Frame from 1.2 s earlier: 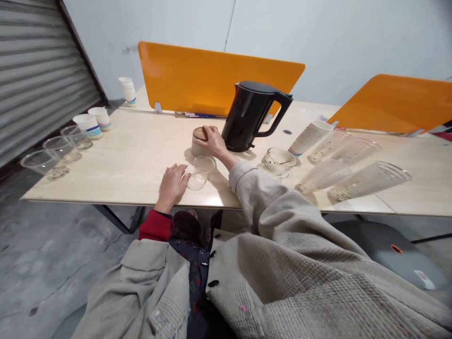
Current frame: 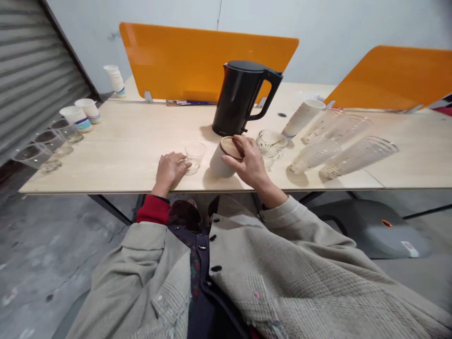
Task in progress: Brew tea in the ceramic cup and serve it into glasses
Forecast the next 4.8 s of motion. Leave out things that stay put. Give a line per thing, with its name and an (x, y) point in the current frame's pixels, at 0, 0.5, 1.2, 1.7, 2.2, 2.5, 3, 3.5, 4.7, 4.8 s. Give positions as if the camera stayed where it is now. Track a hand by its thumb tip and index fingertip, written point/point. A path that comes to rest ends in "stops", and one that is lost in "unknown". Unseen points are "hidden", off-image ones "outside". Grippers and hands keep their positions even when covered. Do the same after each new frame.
beige ceramic tea jar: (223, 160) (204, 169) (192, 170) (192, 169) (196, 169) (196, 169) (196, 170) (196, 170) (200, 175) (201, 175)
round wooden lid: (230, 147) (206, 159) (195, 161) (195, 161) (232, 146) (227, 164) stops
long gold spoon: (274, 144) (274, 144) (274, 144) (274, 144) (274, 144) (274, 144) (277, 143) (287, 136) (216, 154) (214, 155)
left hand: (187, 164)/(187, 160) (182, 160)/(181, 155) (198, 183)/(187, 159) (197, 182)/(186, 159) (200, 183)/(188, 158) (200, 182)/(187, 159) (200, 182)/(187, 159) (199, 183)/(186, 160) (204, 190)/(188, 163) (205, 190)/(189, 163)
right hand: (221, 156)/(229, 137) (197, 170)/(204, 147) (183, 167)/(195, 147) (182, 166)/(194, 148) (222, 149)/(230, 137) (218, 167)/(226, 156) (273, 139)/(278, 136) (304, 126)/(293, 137) (224, 153)/(218, 158) (220, 154)/(216, 159)

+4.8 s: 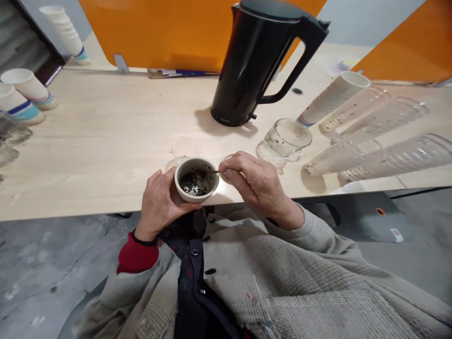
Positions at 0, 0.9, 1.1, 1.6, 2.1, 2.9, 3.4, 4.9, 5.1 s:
round wooden lid: (229, 169) (229, 169) (229, 169) (229, 169) (229, 169) (229, 169) (229, 169) (233, 166) (243, 168)
long gold spoon: (216, 172) (219, 175) (216, 173) (228, 158) (221, 167) (205, 144) (319, 118) (303, 150) (303, 150)
right hand: (225, 170)/(218, 177) (219, 174)/(216, 184) (228, 158)/(224, 168) (256, 139)/(249, 150) (245, 150)/(238, 158) (219, 142)/(211, 148) (359, 120)/(341, 126) (225, 174)/(229, 155) (229, 177)/(235, 146)

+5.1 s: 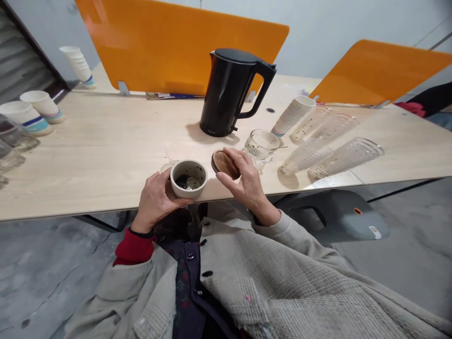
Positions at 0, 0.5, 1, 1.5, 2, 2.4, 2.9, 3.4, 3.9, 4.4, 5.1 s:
beige ceramic tea jar: (189, 180) (183, 184) (182, 183) (214, 143) (177, 129) stops
round wooden lid: (225, 165) (183, 177) (184, 176) (224, 131) (178, 117) (174, 120) stops
left hand: (193, 200)/(176, 168) (192, 198)/(178, 167) (191, 198)/(178, 166) (183, 190)/(180, 178) (181, 190)/(183, 183) (181, 190)/(183, 183) (159, 175)/(162, 163) (163, 160)/(167, 165) (153, 159)/(160, 154) (161, 162)/(163, 166) (161, 140)/(156, 146)
right hand: (215, 174)/(219, 149) (176, 190)/(174, 163) (173, 197)/(173, 164) (210, 143)/(216, 113) (169, 126)/(171, 111) (169, 131)/(168, 113) (178, 126)/(182, 108) (210, 163)/(208, 148) (214, 167)/(212, 156) stops

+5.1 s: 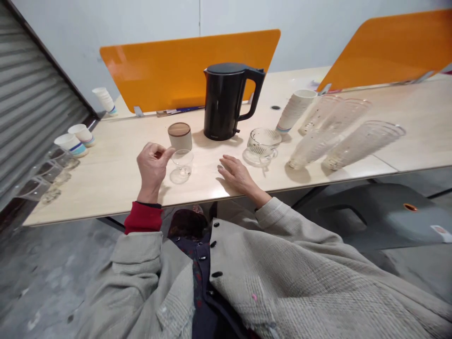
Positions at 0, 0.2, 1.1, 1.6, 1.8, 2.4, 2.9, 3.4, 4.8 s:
black electric kettle: (223, 102) (223, 102) (224, 116) (225, 127) (235, 142) (243, 162) (235, 160) (230, 159) (226, 156)
left hand: (168, 149)/(165, 155) (181, 155)/(181, 149) (212, 187)/(214, 177) (214, 186)/(214, 174) (221, 184)/(205, 159) (250, 193)/(223, 160) (240, 182)/(223, 166) (234, 175)/(219, 166) (229, 173)/(219, 165)

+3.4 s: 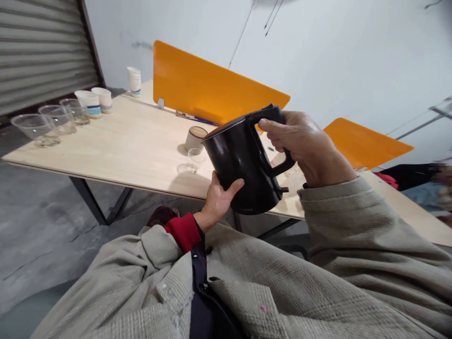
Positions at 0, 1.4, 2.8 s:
right hand: (250, 120)/(267, 129) (240, 121)/(261, 125) (240, 122)/(258, 125)

